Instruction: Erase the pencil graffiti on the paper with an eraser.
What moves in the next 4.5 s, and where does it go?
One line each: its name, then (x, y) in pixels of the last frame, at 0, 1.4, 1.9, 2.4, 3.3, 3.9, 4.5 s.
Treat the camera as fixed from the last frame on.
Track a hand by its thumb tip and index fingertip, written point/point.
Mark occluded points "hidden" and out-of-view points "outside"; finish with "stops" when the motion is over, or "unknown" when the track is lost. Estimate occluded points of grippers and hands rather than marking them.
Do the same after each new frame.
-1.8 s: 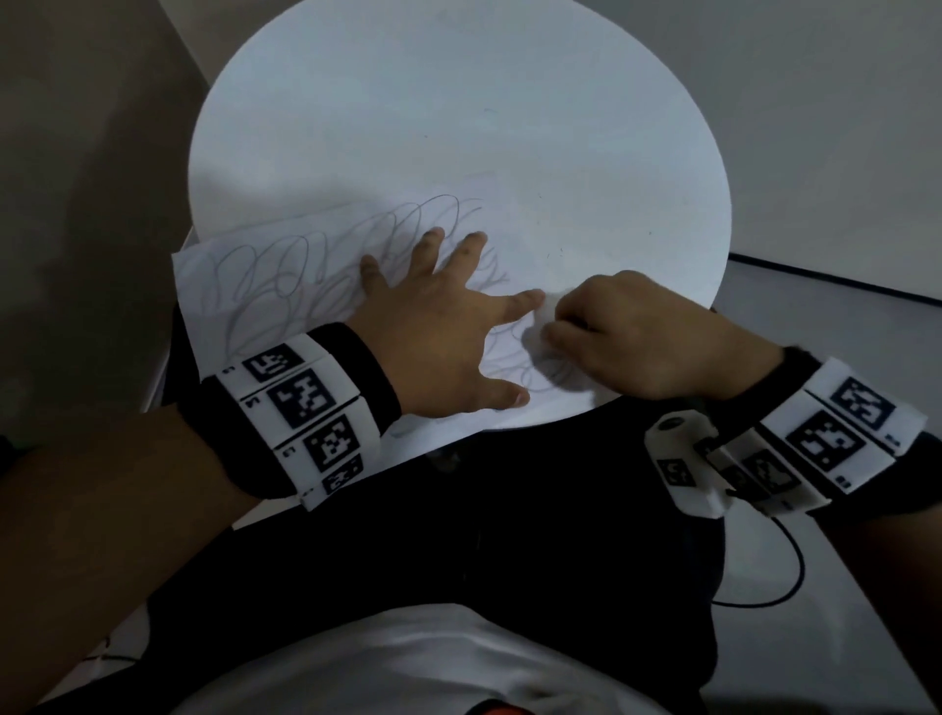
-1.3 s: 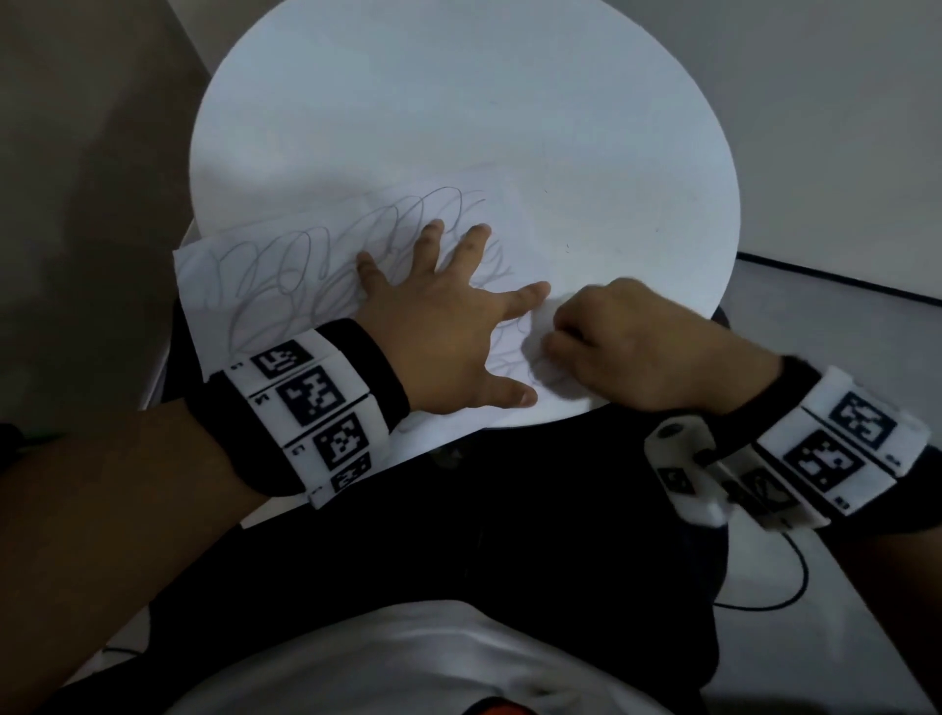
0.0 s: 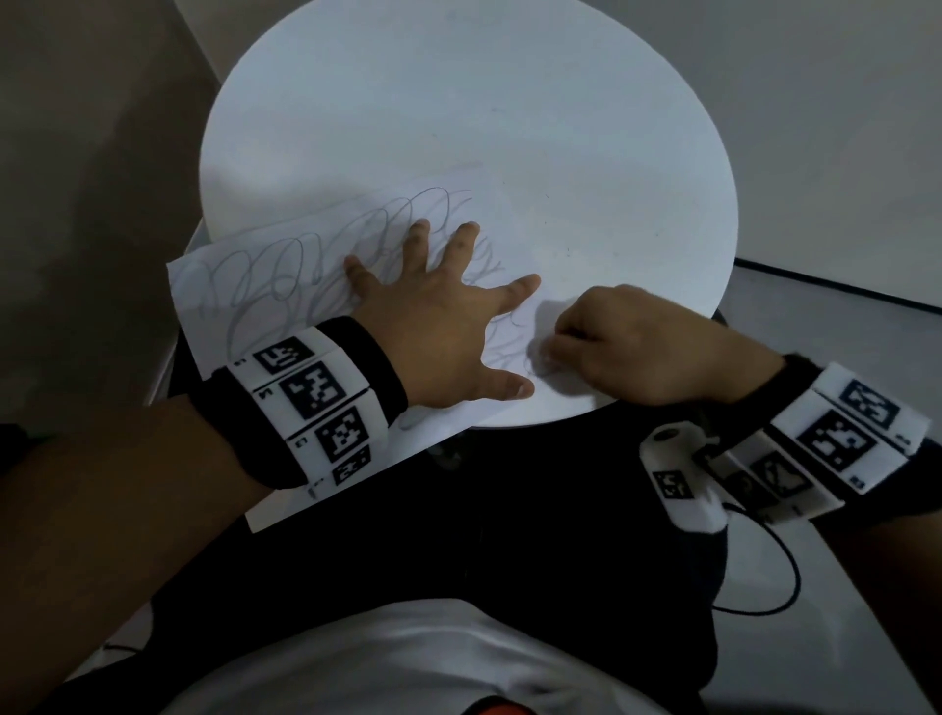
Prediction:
left hand: (538, 385)/(536, 273) (539, 380)/(531, 267) (538, 378)/(530, 266) (538, 378)/(530, 266) (534, 390)/(529, 268) (532, 396)/(528, 268) (521, 406)/(528, 263)
right hand: (548, 332)/(602, 363) (550, 342)/(606, 370) (552, 343)/(587, 376) (558, 343)/(612, 371) (546, 337)/(598, 368) (530, 346)/(576, 377) (567, 279)/(578, 331)

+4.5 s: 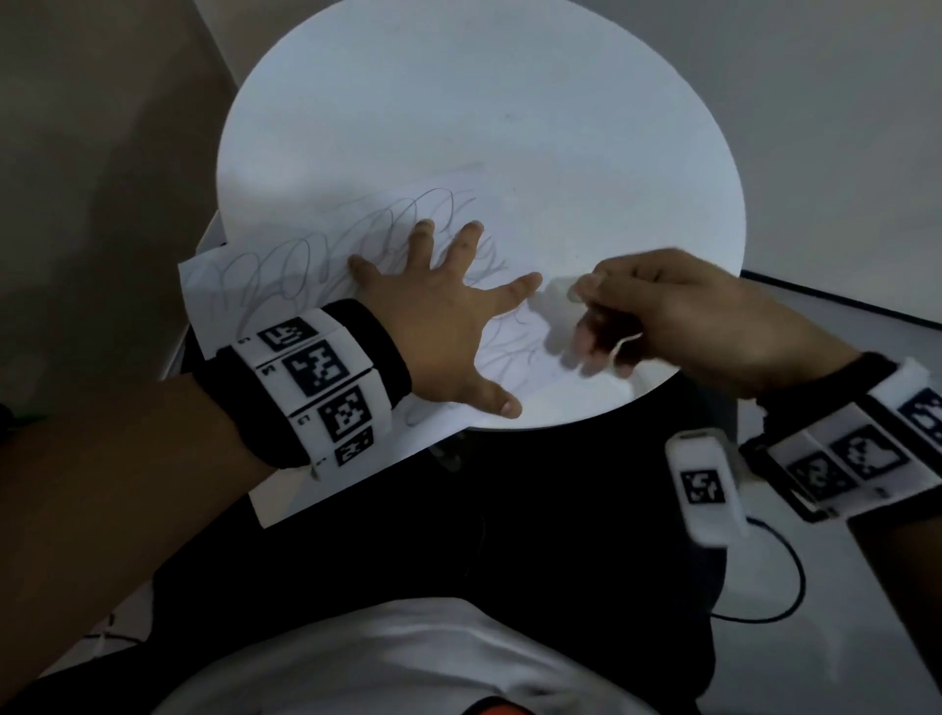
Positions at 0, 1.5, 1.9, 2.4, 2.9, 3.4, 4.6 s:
small white eraser: (574, 293) hidden hidden hidden (581, 296) (568, 316) (561, 309)
right hand: (575, 284)/(584, 336) (566, 327)/(611, 345) (563, 320)/(609, 344) (577, 330)/(624, 350) (589, 305)/(588, 328) (574, 327)/(555, 308) (545, 325)/(537, 317)

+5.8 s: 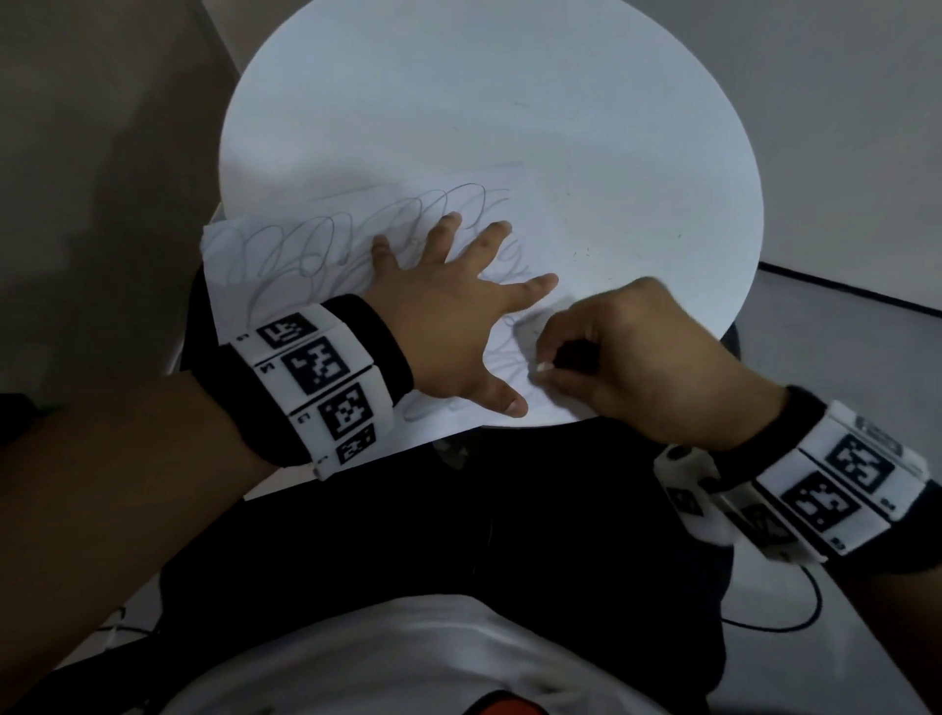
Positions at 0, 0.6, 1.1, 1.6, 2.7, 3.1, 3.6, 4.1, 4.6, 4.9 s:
small white eraser: (543, 367) (539, 373) (534, 378) (558, 360) (540, 392) (565, 340) (554, 355) (541, 372) (572, 309) hidden
left hand: (531, 412)/(552, 274) (529, 414)/(552, 277) (528, 414)/(552, 276) (526, 413)/(553, 275) (529, 417)/(555, 279) (530, 416)/(554, 276) (531, 428)/(561, 290) (527, 427)/(560, 296) (532, 400)/(536, 247) (531, 412)/(533, 259)
right hand: (539, 378)/(550, 372) (536, 385)/(546, 379) (532, 386)/(542, 376) (568, 376)/(556, 363) (549, 408)/(543, 394) (565, 356)/(558, 339) (556, 373)/(550, 355) (550, 385)/(540, 366) (571, 309)/(572, 317) (559, 328)/(578, 337)

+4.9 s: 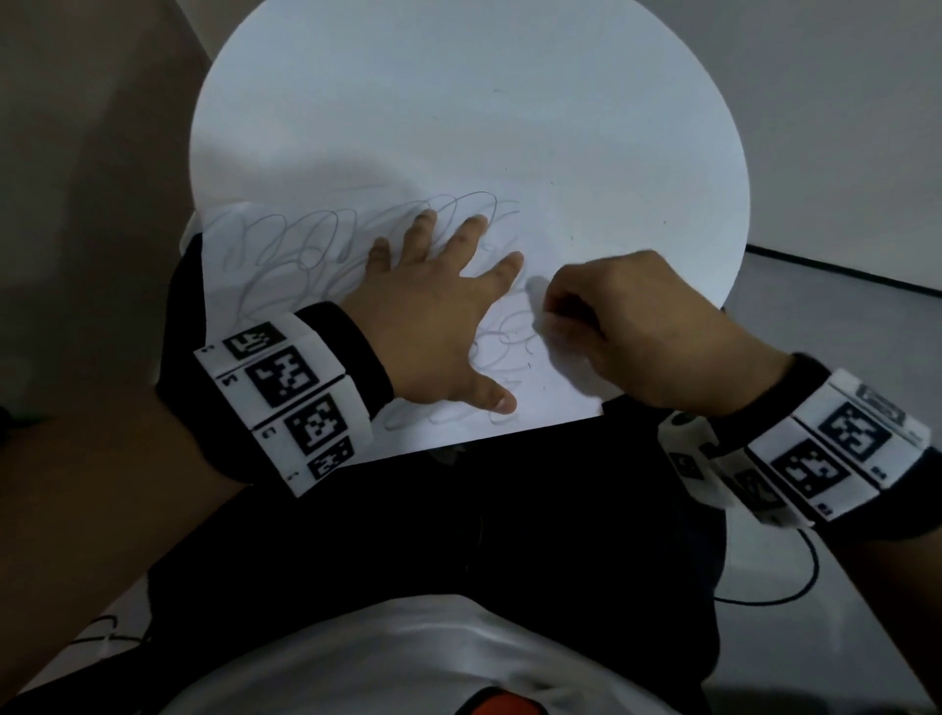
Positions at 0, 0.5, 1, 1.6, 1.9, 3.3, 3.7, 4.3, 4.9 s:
white paper sheet with pencil scribbles: (390, 315) (393, 317) (393, 315) (390, 313) (391, 314) (393, 340) (394, 339) (390, 345) (391, 353)
left hand: (517, 406)/(516, 251) (518, 407)/(519, 252) (518, 406)/(516, 252) (518, 401)/(514, 249) (515, 400)/(515, 245) (522, 396)/(526, 274) (525, 398)/(528, 276) (523, 406)/(528, 284) (523, 412)/(530, 285)
right hand: (543, 320)/(562, 328) (536, 315)/(564, 332) (545, 316)/(567, 330) (538, 338)/(561, 349) (574, 291)/(588, 303) (534, 333)/(552, 343) (543, 312)/(562, 325) (528, 328)/(547, 342) (519, 338)/(531, 347)

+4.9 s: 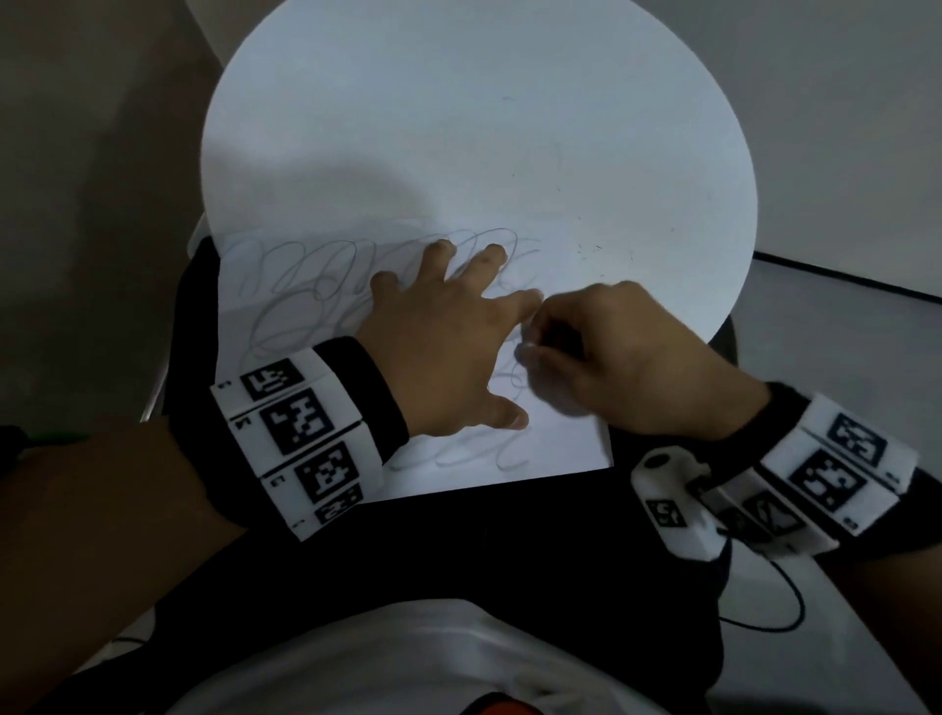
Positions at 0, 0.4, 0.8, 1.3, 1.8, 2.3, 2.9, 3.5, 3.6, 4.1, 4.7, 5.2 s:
white paper sheet with pencil scribbles: (400, 357) (402, 360) (408, 368) (403, 376) (401, 385) (401, 389) (397, 391) (407, 411) (404, 410) stops
left hand: (531, 418)/(538, 290) (533, 422)/(518, 281) (527, 391)/(515, 287) (521, 404)/(524, 275) (519, 415)/(522, 281) (516, 420)/(521, 283) (528, 396)/(523, 287) (524, 411)/(530, 272) (526, 413)/(532, 270) (521, 420)/(529, 271) stops
right hand: (527, 344)/(540, 352) (553, 302)/(570, 319) (540, 341)/(562, 354) (558, 299)/(574, 314) (542, 332)/(562, 349) (534, 362)/(557, 373) (536, 349)/(560, 363) (532, 353)/(554, 367) (553, 310)/(570, 326) (540, 362)/(561, 374) (548, 326)/(569, 339) (533, 345)/(555, 358)

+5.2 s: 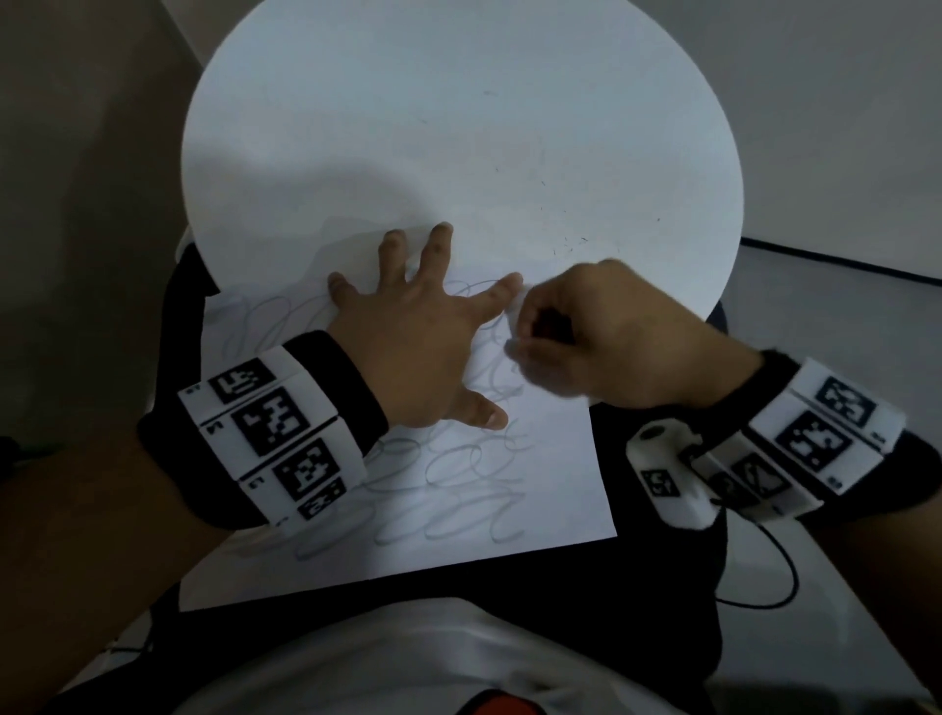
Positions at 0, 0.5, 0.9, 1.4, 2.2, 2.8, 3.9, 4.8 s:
white paper sheet with pencil scribbles: (389, 416) (389, 416) (390, 416) (390, 416) (393, 397) (389, 335) (391, 360) (387, 334)
small white eraser: hidden hidden hidden hidden hidden (523, 350) (551, 305) hidden
left hand: (511, 420)/(516, 270) (513, 421)/(519, 270) (512, 423)/(520, 273) (512, 423)/(520, 271) (512, 405)/(511, 258) (477, 369)/(466, 231) (485, 400)/(477, 260) (481, 387)/(472, 248)
right hand: (520, 341)/(543, 354) (535, 286)/(552, 300) (533, 289)/(551, 306) (535, 306)/(560, 328) (546, 323)/(548, 341) (527, 338)/(523, 345) (552, 286)/(541, 301) (555, 325)/(582, 335)

